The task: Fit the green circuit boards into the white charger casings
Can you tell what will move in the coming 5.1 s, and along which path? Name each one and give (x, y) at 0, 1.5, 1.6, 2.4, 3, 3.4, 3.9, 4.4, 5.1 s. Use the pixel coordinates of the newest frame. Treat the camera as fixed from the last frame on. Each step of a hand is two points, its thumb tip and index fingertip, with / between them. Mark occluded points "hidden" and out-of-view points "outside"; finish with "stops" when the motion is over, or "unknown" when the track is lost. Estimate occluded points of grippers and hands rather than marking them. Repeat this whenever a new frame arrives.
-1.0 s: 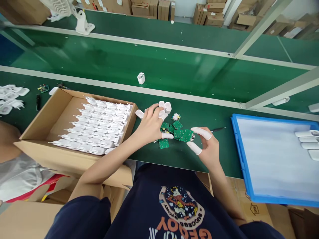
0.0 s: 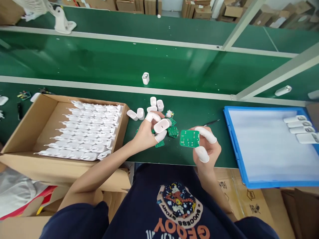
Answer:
green circuit board: (189, 138) (174, 140) (175, 140) (174, 143) (173, 142) (173, 141) (177, 139) (191, 80) hidden
white charger casing: (161, 125) (171, 134) (172, 134) (171, 130) (169, 133) (169, 134) (170, 133) (189, 82) (221, 84)
left hand: (165, 131)/(161, 123) (175, 151)/(180, 128) (175, 151)/(181, 128) (174, 152)/(181, 128) (174, 153)/(181, 128) (174, 152)/(181, 130) (174, 148)/(176, 120) (166, 133)/(170, 127) (167, 132)/(170, 122)
right hand: (198, 147)/(198, 132) (172, 153)/(179, 134) (172, 153)/(179, 133) (174, 156)/(180, 138) (172, 156)/(178, 137) (169, 152)/(175, 134) (175, 146)/(176, 129) (189, 83)/(192, 75) (176, 127)/(171, 118)

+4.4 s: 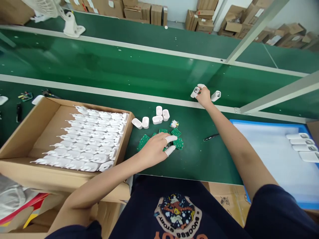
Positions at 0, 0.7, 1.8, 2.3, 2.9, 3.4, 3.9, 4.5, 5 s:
white charger casing: (195, 92) (240, 107) (240, 107) (240, 107) (240, 107) (240, 107) (240, 107) (240, 107) hidden
green circuit board: hidden (166, 145) (181, 152) (181, 150) (181, 162) (169, 149) (179, 151) (185, 159) (184, 163)
left hand: (173, 146)/(176, 140) (175, 145)/(178, 135) (182, 161)/(186, 143) (180, 157)/(185, 139) (183, 166)/(187, 156) (175, 142)/(179, 134) (182, 154)/(186, 153) (187, 165)/(191, 161) (186, 174)/(192, 172)
right hand: (194, 94)/(197, 85) (182, 139)/(178, 129) (185, 158)/(185, 144) (182, 156)/(183, 144) (183, 175)/(186, 153) (172, 149)/(171, 140) (175, 155)/(178, 141) (188, 164)/(182, 151) (187, 170)/(183, 158)

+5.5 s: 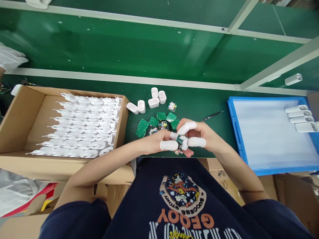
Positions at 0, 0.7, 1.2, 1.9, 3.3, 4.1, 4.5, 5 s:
green circuit board: (181, 142) (182, 141) (179, 134) (191, 126) (204, 117) (199, 141) (193, 145) (184, 144)
white charger casing: (154, 102) (154, 102) (154, 102) (153, 104) (184, 134) (170, 132) (179, 143) (180, 141)
left hand: (181, 150)/(183, 152) (182, 149)/(183, 149) (183, 145)/(182, 130) (148, 109)/(150, 108) (184, 143)/(184, 113) (185, 144)/(175, 123) (184, 148)/(188, 128) (185, 151)/(189, 127)
right hand: (187, 147)/(182, 140) (177, 151)/(173, 136) (178, 142)/(177, 123) (191, 132)/(193, 119) (217, 115)/(194, 103) (218, 138)/(191, 129) (194, 160)/(202, 136) (180, 157)/(189, 137)

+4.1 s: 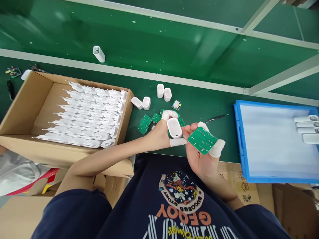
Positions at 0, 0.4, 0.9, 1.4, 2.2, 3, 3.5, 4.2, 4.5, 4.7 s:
green circuit board: (202, 140) (197, 143) (187, 141) (190, 143) (188, 137) (188, 121) (201, 69) hidden hidden hidden
white charger casing: (174, 128) (184, 140) (186, 137) (212, 133) (235, 125) (190, 117) (198, 70) (233, 40) stops
white charger casing: (167, 94) (167, 94) (167, 94) (167, 94) (167, 94) (167, 94) (167, 94) (170, 117) (185, 131) (186, 134)
left hand: (187, 143)/(179, 121) (186, 147)/(192, 126) (187, 149)/(193, 126) (187, 148)/(192, 126) (187, 150)/(195, 123) (182, 137)/(182, 110) (177, 139)/(182, 132) (176, 125)/(173, 106) (172, 130)/(175, 116) (172, 126)/(175, 116)
right hand: (223, 139)/(196, 128) (196, 158)/(208, 134) (182, 154)/(194, 134) (184, 160)/(191, 139) (181, 147)/(188, 130) (184, 126)/(185, 107) (193, 73)/(205, 58) (171, 122)/(165, 101) (186, 136)/(177, 123) (190, 140)/(184, 129)

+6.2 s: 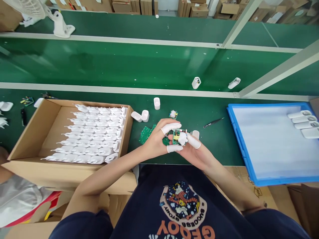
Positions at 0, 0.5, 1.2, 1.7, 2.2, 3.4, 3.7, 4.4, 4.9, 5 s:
green circuit board: (179, 137) (179, 136) (177, 135) (179, 136) (182, 146) (185, 148) (185, 149) (187, 152) (185, 155) (186, 160)
left hand: (183, 149)/(183, 128) (182, 146)/(182, 129) (174, 136)/(184, 136) (179, 137)/(184, 143) (187, 149)/(185, 154) (190, 152)/(187, 156) (192, 155)/(191, 160) (193, 160)/(191, 163) (189, 159)/(192, 166) (189, 164)/(190, 172)
right hand: (184, 133)/(174, 134) (187, 135)/(179, 131) (182, 135)/(179, 125) (181, 142)/(176, 126) (188, 153)/(180, 137) (191, 154)/(182, 142) (190, 157)/(184, 144) (191, 157)/(184, 147) (190, 161)/(185, 148) (194, 167)/(184, 151)

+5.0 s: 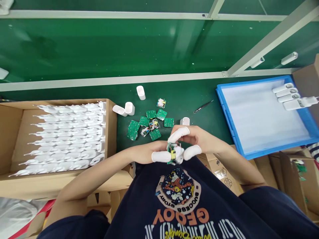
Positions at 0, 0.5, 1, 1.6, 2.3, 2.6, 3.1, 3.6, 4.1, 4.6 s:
green circuit board: (174, 153) (174, 148) (172, 139) (166, 135) (168, 136) (168, 138) (169, 140) (171, 145) (170, 138) (170, 138)
left hand: (177, 158)/(180, 165) (174, 150)/(181, 157) (170, 142)/(181, 147) (163, 126)/(175, 140) (166, 131)/(180, 142) (165, 138)/(177, 148) (170, 144)/(179, 149) (173, 153)/(177, 149) (170, 146)/(176, 140) (170, 143)/(173, 143)
right hand: (183, 160)/(172, 144) (184, 158)/(173, 141) (176, 145)/(168, 132) (180, 145)/(170, 141) (176, 142)/(170, 143) (177, 141)/(174, 144) (175, 150)/(169, 130) (179, 149)/(172, 140) (176, 141)/(176, 135) (176, 142)/(176, 135)

